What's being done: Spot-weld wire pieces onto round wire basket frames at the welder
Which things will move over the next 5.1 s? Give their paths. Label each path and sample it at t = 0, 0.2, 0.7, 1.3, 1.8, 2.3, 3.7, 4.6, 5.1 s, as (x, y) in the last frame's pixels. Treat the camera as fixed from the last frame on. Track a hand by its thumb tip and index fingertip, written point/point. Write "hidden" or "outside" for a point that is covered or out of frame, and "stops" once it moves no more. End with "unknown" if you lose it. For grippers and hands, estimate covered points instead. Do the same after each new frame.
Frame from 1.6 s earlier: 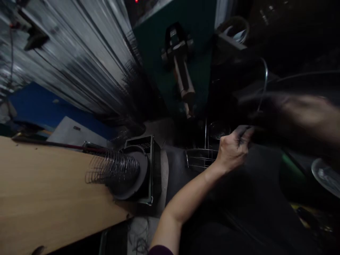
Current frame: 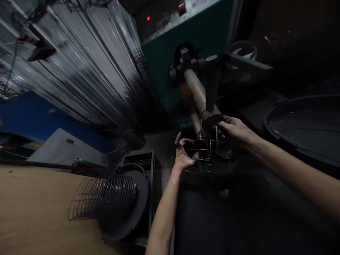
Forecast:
round wire basket frame: (209, 154) (207, 153) (205, 152) (207, 153) (235, 182) (237, 219) (250, 226) (215, 162) (208, 149)
long curved wire piece: (217, 133) (214, 136) hidden hidden (246, 145) (228, 146) (259, 172) (228, 127) (221, 126)
left hand: (199, 151)/(182, 134) (199, 152)/(181, 134) (197, 150)/(179, 132) (195, 148)/(178, 129) (224, 194)/(228, 173) (225, 193)/(226, 178) (240, 214)/(236, 201) (211, 163)/(200, 149) (204, 151)/(190, 135)
right hand: (213, 122)/(214, 121) (208, 125)/(214, 127) (210, 131)/(211, 127) (208, 125)/(211, 123) (231, 125)/(233, 130) (242, 151)/(231, 147) (258, 217)/(251, 214) (213, 141)/(220, 136) (205, 129)/(216, 127)

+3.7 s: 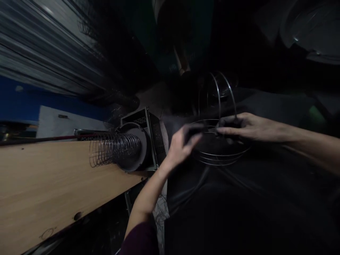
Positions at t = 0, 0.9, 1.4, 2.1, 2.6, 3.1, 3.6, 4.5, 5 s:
round wire basket frame: (219, 144) (190, 97) (184, 85) (187, 90) (186, 91) (184, 89) (188, 93) (183, 109) (202, 157)
long curved wire piece: (231, 92) (203, 39) (198, 44) (195, 57) (192, 60) (193, 59) (195, 57) (189, 77) (205, 85)
left hand: (206, 136)/(207, 127) (187, 100)/(172, 86) (182, 89)/(162, 73) (177, 90)/(159, 76) unknown
right hand: (217, 134)/(218, 134) (182, 68)/(196, 61) (178, 57)/(194, 49) (181, 39)/(192, 44) (179, 42)/(189, 43) (177, 50)/(183, 44) (192, 26)/(196, 28) (193, 121)/(190, 122) unknown

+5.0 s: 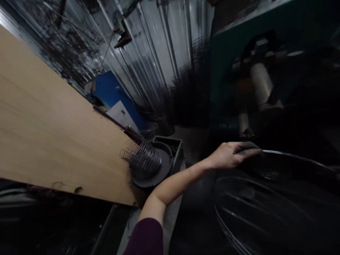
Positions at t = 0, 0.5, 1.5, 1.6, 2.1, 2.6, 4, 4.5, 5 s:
round wire basket frame: (266, 212) outside (272, 231) (272, 226) (274, 219) (267, 215) hidden (248, 160) (234, 151)
long curved wire piece: (292, 156) (264, 174) (259, 138) (258, 136) (261, 133) (253, 133) hidden (293, 150) (276, 150)
left hand: (260, 153)/(264, 157) (241, 175)/(248, 170) (239, 139)/(246, 139) (239, 136)/(246, 137) (243, 135)/(244, 137) (240, 134)/(237, 138) unknown

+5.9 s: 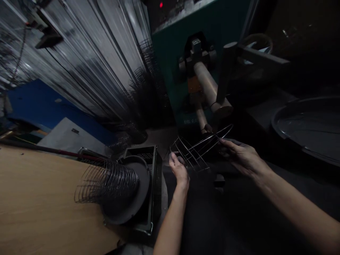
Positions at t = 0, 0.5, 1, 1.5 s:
round wire basket frame: (191, 154) (192, 155) (190, 154) (200, 161)
long curved wire piece: (217, 142) (212, 142) (209, 140) (221, 139)
left hand: (171, 152)/(177, 155) (171, 150)/(176, 152) (168, 145)/(174, 148) (203, 181)/(204, 183)
right hand: (218, 140)/(220, 140) (216, 138)/(220, 137) (222, 141)/(224, 144) (206, 148)/(206, 147)

